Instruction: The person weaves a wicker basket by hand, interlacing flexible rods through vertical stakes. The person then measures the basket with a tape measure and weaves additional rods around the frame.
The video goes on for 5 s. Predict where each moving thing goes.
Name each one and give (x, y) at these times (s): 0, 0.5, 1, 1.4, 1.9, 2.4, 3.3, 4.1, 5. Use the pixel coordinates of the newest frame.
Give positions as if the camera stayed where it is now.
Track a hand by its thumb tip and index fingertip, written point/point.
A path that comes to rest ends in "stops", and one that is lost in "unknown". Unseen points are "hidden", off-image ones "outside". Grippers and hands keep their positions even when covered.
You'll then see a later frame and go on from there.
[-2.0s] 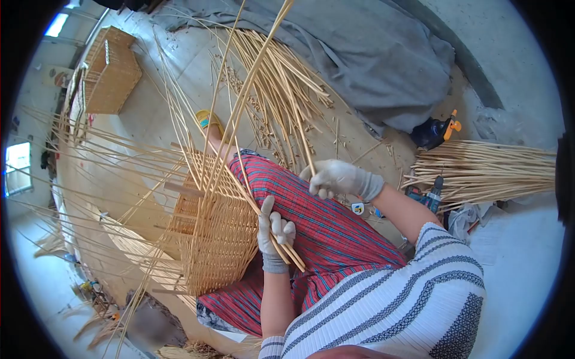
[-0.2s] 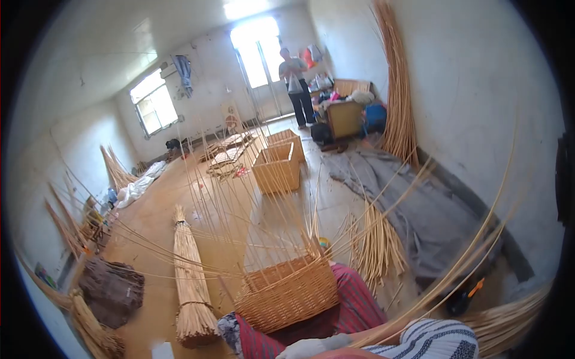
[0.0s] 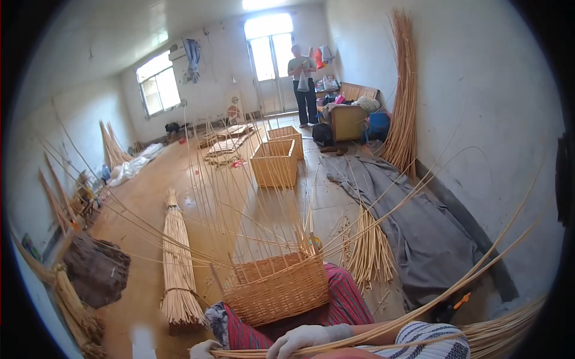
small bunch of wicker rods: (395, 325) (324, 317) (314, 346) stops
long wicker rod: hidden hidden (322, 294) (328, 268) (298, 268) (297, 279) (313, 272) (310, 272) (303, 266)
left hand: (218, 352)/(220, 347) (228, 353)/(224, 352) (244, 327)/(241, 327) (256, 311)/(256, 309) (225, 297)/(225, 290) (226, 300)/(222, 290) (225, 301)/(223, 294) (238, 285)/(237, 285) (248, 287)/(240, 287)
right hand: (293, 358)/(280, 358) (301, 351)/(292, 348) (277, 332)/(270, 318) (302, 287)/(301, 280) (293, 269)/(293, 268) (285, 281)/(285, 281) (284, 279)/(284, 280) (282, 279)/(283, 280) (270, 270)/(272, 267)

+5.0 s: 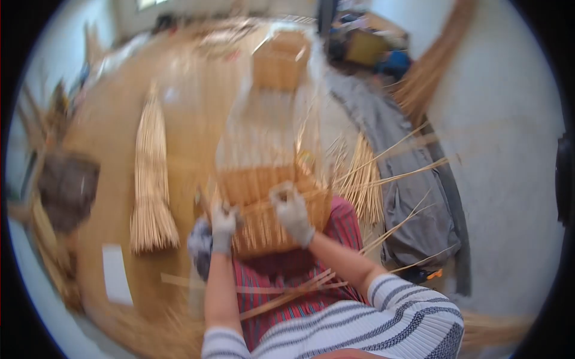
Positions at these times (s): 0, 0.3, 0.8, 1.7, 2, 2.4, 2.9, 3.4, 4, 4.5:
long wicker rod: (310, 194) (214, 153) (311, 184) (298, 187) (269, 158) (339, 184) (363, 189) hidden hidden hidden
left hand: (237, 208)/(228, 208) (231, 203)/(226, 212) (238, 205)/(229, 212) (267, 203)/(266, 207) (264, 197)/(264, 206) (276, 195)/(262, 206) (284, 188)/(278, 187) (301, 190)/(297, 197) stops
right hand: (272, 193)/(275, 190) (218, 162)/(211, 143) (285, 198)/(285, 199) (292, 182)/(294, 179) (273, 162)/(275, 144) (319, 186)/(318, 183) (347, 187)/(349, 186) (326, 161)/(327, 156) (304, 191)/(308, 192) (303, 188)/(307, 195)

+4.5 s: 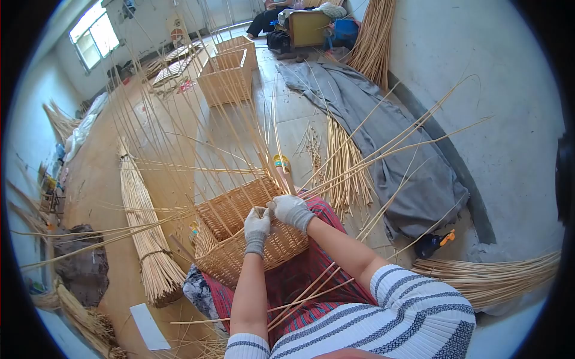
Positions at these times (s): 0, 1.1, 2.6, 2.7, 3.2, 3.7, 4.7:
left hand: (270, 208)/(266, 213) (242, 223)/(232, 217) (208, 265)/(200, 263) stops
right hand: (268, 203)/(277, 207) (266, 204)/(273, 204) (272, 203)/(275, 187) (276, 205)/(286, 178) (278, 178)/(300, 146) (290, 181)/(321, 141) (290, 172)/(323, 134)

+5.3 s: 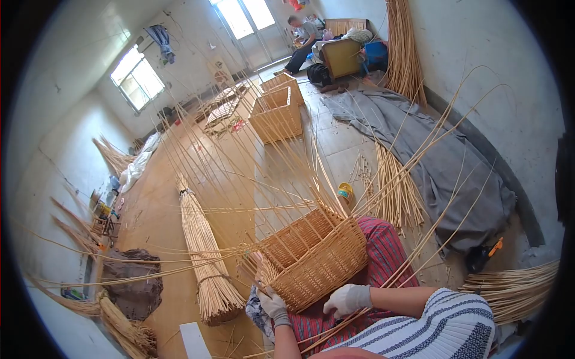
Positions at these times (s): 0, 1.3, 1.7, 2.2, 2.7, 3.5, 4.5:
long wicker rod: hidden (357, 271) (359, 264) (329, 354) (321, 342) (314, 245) (324, 235)
left hand: (267, 286)/(258, 286) (291, 305)/(287, 300) (288, 302)/(289, 298) (244, 304)/(243, 295) (259, 296)/(255, 284) (232, 279)/(257, 281) (273, 278)/(265, 284)
right hand: (337, 317)/(328, 311) (339, 283)/(339, 279) (325, 273)/(317, 278) (269, 354)/(266, 348) (271, 336)/(275, 332) (297, 264)/(301, 260) (300, 257)/(298, 257)

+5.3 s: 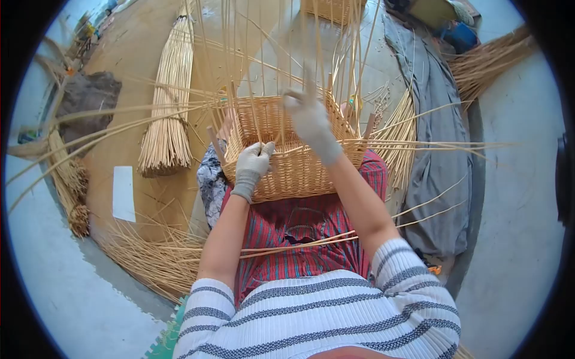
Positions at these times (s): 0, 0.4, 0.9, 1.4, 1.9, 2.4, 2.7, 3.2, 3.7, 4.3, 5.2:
unfinished wicker basket: (292, 151) (289, 148) (290, 149) (298, 149) (301, 151) (301, 148) (308, 147) (304, 152) (304, 131) (290, 139) (290, 139)
long wicker rod: (289, 94) (366, 141) (313, 72) (419, 151) (427, 122) (303, 170) hidden hidden hidden hidden hidden
left hand: (272, 143)/(272, 153) (284, 136)/(265, 130) (311, 140)/(307, 145) (334, 131)/(333, 125) (351, 136)/(342, 119) (363, 150)/(350, 126) (302, 121)/(302, 120) (324, 178)/(332, 151) (311, 166)/(324, 135) (319, 216)/(318, 210) (282, 188)/(290, 189)
right hand: (300, 104)/(302, 85) (336, 143)/(339, 139) (331, 92)/(330, 78) (403, 144)/(402, 146) (408, 127)/(416, 117) (331, 170)/(334, 151) (354, 146)/(367, 133) (357, 103)/(358, 104) (376, 252)/(372, 250) (350, 240)/(350, 238) (276, 193)/(280, 189)

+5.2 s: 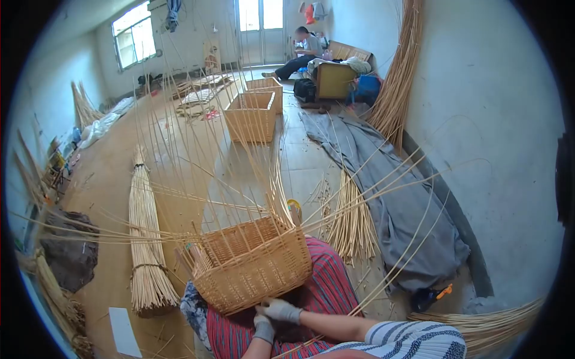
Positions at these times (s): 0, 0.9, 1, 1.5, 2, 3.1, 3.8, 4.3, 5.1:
right hand: (256, 308)/(261, 305) (262, 303)/(266, 302) (262, 303)/(266, 303) (263, 302)/(268, 302) (264, 304)/(270, 304) (264, 303)/(267, 301) (263, 303)/(269, 306) stops

